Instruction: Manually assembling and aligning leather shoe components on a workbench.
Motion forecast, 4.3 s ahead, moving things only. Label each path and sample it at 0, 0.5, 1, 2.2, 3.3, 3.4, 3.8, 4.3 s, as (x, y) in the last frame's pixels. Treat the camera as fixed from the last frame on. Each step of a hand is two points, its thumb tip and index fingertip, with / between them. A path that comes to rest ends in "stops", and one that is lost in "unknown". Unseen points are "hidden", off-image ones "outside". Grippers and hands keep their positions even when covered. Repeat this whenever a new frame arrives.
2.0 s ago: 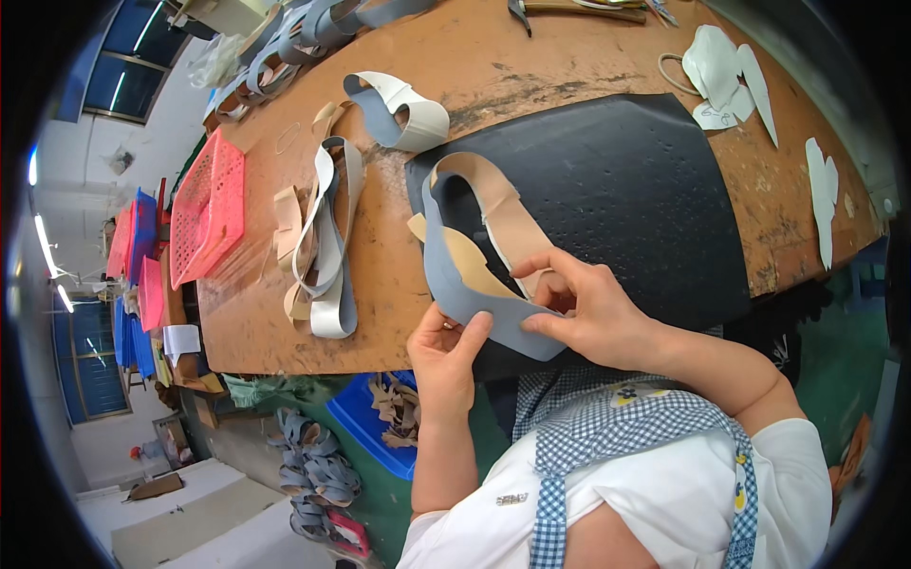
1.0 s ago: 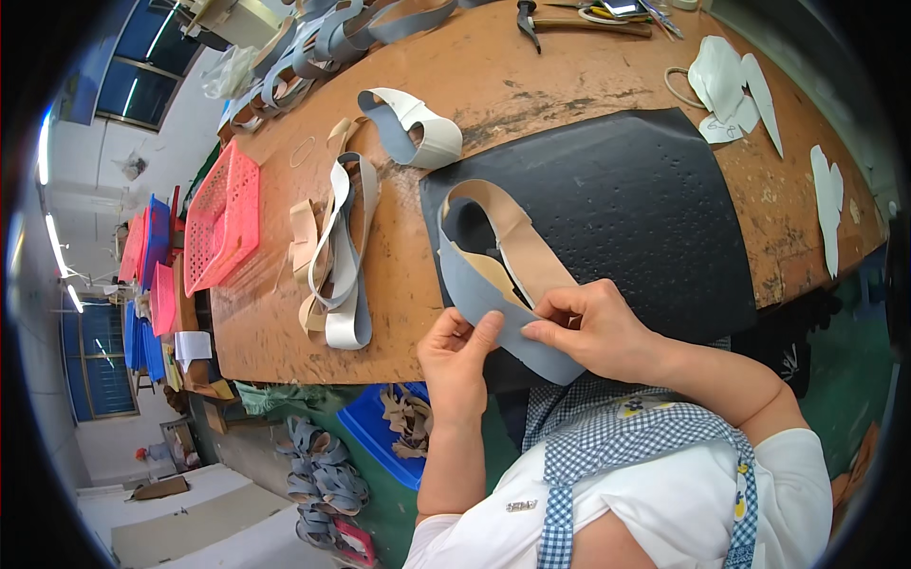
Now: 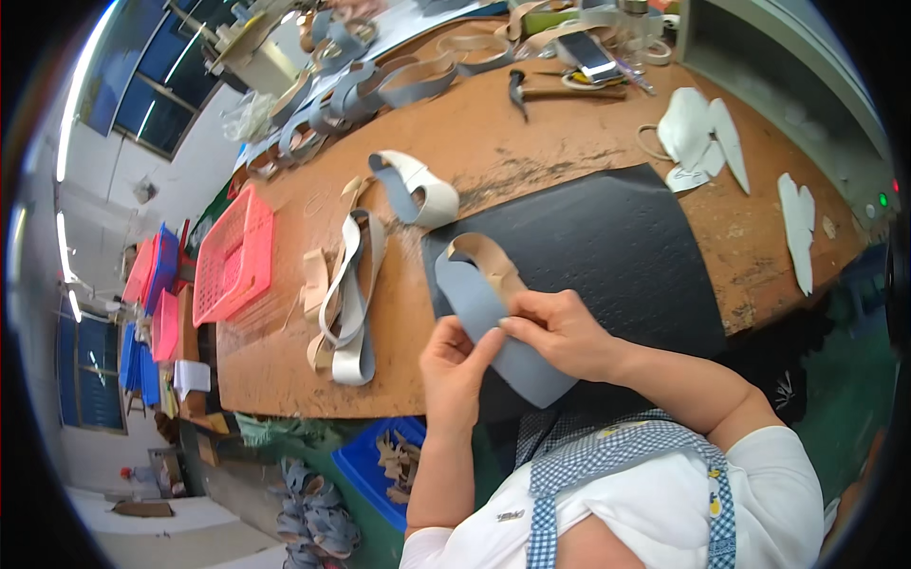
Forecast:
blue-gray shoe upper with tan lining: (494, 313) (507, 292) (570, 316) (567, 319) (573, 329) (574, 331) (577, 330) (594, 341)
left hand: (491, 329)/(480, 319) (577, 334)/(584, 306) (590, 336)/(589, 327) (568, 349)/(567, 342) (574, 367)/(601, 336) (573, 367)/(599, 335) (582, 373)/(603, 332) (593, 371)/(606, 331)
right hand: (507, 325)/(509, 328) (625, 314)/(619, 304) (639, 337)/(630, 322) (607, 337)/(607, 330) (629, 332)/(638, 329) (639, 327)/(646, 324) (640, 326)/(645, 324) (673, 323)/(675, 316)

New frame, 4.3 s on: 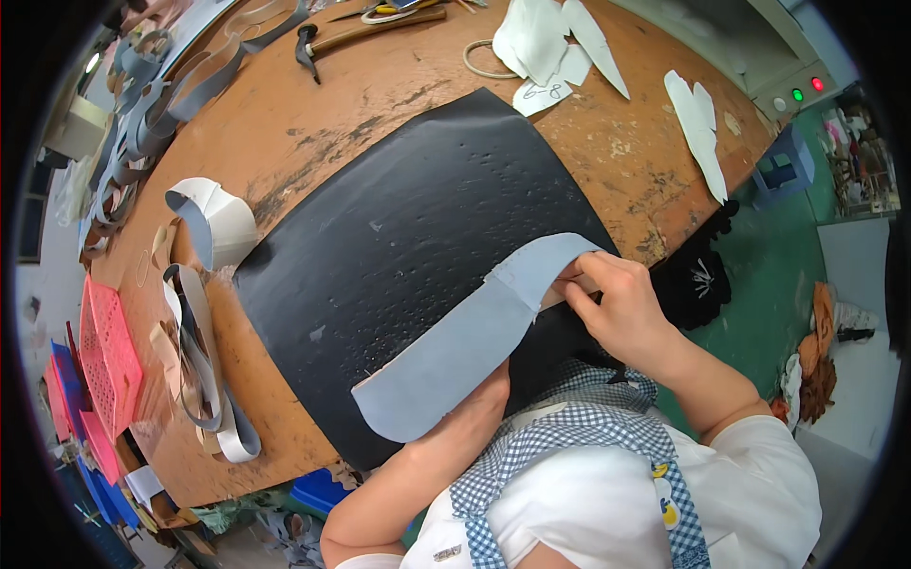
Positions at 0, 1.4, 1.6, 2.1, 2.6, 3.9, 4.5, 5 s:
blue-gray shoe upper with tan lining: (470, 334) (443, 302) (429, 295) (363, 269) (353, 263) (485, 206) (496, 221) (494, 221)
left hand: (482, 366)/(481, 317) (527, 322)/(550, 271) (538, 325)/(526, 267) (385, 351)/(383, 302) (424, 371)/(424, 326) (455, 262)/(461, 273) (470, 288)/(459, 298) (458, 287)/(445, 300)
right hand: (566, 285)/(566, 274) (543, 231)/(558, 209) (460, 203)/(469, 194) (482, 236)/(499, 235) (427, 293)/(409, 282) (539, 229)/(520, 234) (515, 290)/(494, 250) (495, 317)/(475, 269)

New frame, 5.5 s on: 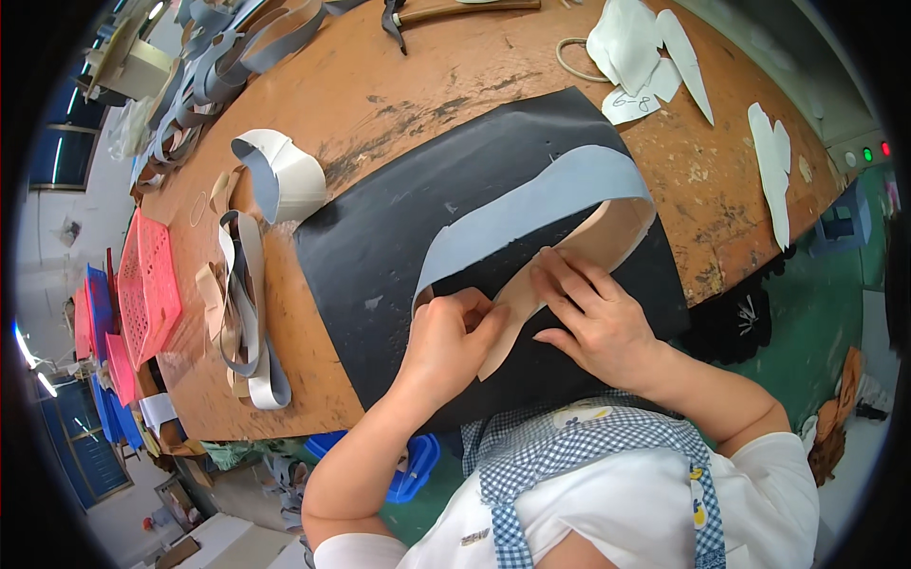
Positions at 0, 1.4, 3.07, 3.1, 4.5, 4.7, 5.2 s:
blue-gray shoe upper with tan lining: (538, 242) (493, 266) (482, 264) stops
left hand: (501, 312)/(487, 319) (474, 344)/(472, 350) (458, 360)/(448, 377) (454, 362)/(444, 378) (485, 378)/(492, 364) stops
right hand: (550, 340)/(538, 276) (533, 368)/(513, 308) (505, 404)/(470, 348) (505, 403)/(469, 348) (536, 365)/(519, 353) (532, 368)/(518, 355) (526, 373)/(517, 365)

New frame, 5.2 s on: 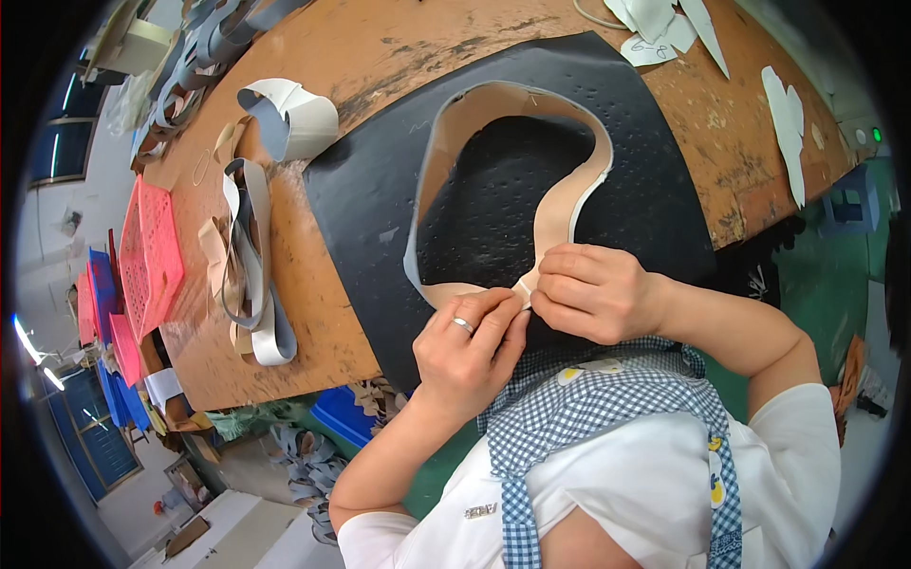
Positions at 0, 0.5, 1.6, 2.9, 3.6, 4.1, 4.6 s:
blue-gray shoe upper with tan lining: (505, 196) (496, 205) (475, 219) (482, 222) stops
left hand: (509, 313)/(516, 302) (511, 303)/(513, 297) (483, 310)/(480, 294) (516, 328)/(530, 297) (517, 330)/(534, 301) (503, 334)/(516, 307) (498, 327)/(510, 304)
right hand: (552, 311)/(544, 301) (550, 317)/(547, 308) (548, 321)/(514, 294) (570, 320)/(555, 302) (579, 300)/(562, 288) (580, 300)/(564, 284) (559, 326)/(544, 302)

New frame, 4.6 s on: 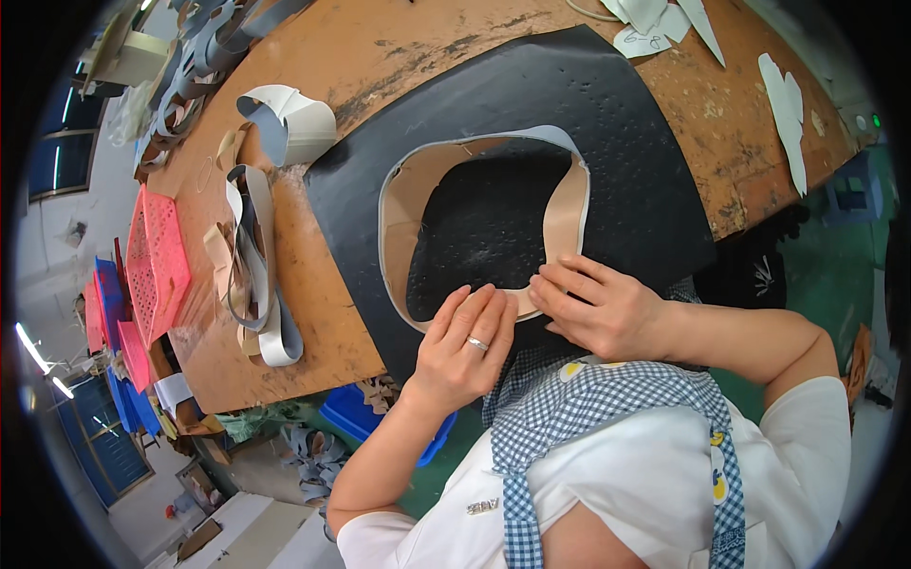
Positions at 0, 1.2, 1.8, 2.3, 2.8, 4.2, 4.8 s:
blue-gray shoe upper with tan lining: (484, 225) (473, 225) (476, 229) (474, 226) (465, 243) (419, 189) (383, 185)
left hand: (499, 323)/(509, 300) (488, 337)/(496, 322) unknown
right hand: (560, 321)/(544, 297) (522, 318)/(499, 296) (514, 309)/(501, 300) (507, 295)/(504, 290) (533, 333)/(502, 303) (446, 187)/(429, 173) (356, 191)/(355, 159)

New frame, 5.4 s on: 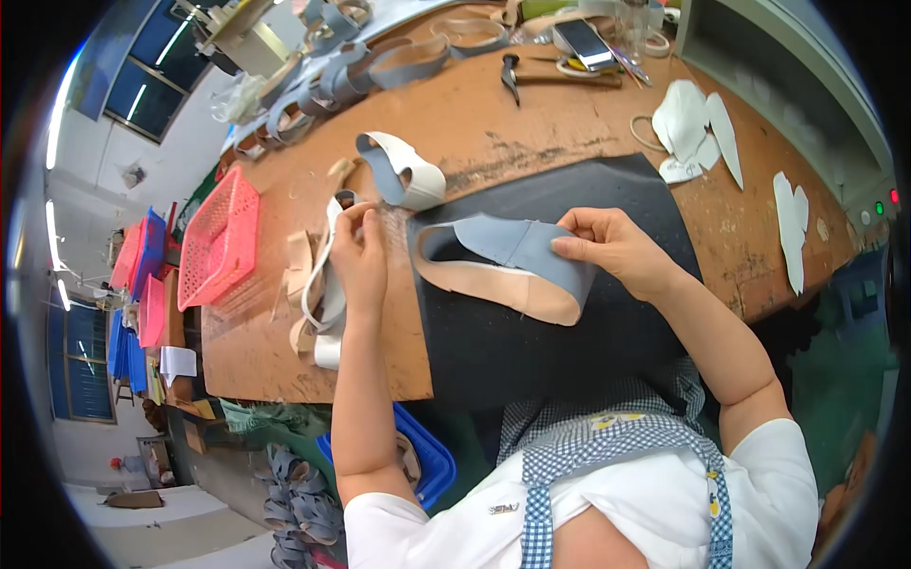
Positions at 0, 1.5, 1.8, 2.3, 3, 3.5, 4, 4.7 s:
blue-gray shoe upper with tan lining: (505, 266) (511, 126) (342, 19) (408, 55) stops
white and gray unlined shoe upper: (401, 171) (401, 171) (401, 171) (406, 150) (542, 298) (490, 267) (523, 261) (523, 261)
white tapered reinforcement piece: (725, 135) (725, 135) (725, 135) (725, 135) (725, 135) (725, 135) (738, 165) (719, 241)
left hand: (381, 212)/(383, 210) (539, 136)/(510, 130) (396, 19)/(376, 6) (400, 153)/(386, 138) (500, 354)/(496, 320) (462, 351)/(434, 329) (650, 297)/(658, 276) (703, 299)/(708, 283)
right hand: (557, 245)/(557, 249) (648, 242)/(646, 235) (642, 246)/(637, 243) (638, 236)/(635, 232) (604, 261)/(595, 238) (609, 163)/(609, 138) (752, 187)/(754, 187) (723, 249)/(718, 238)

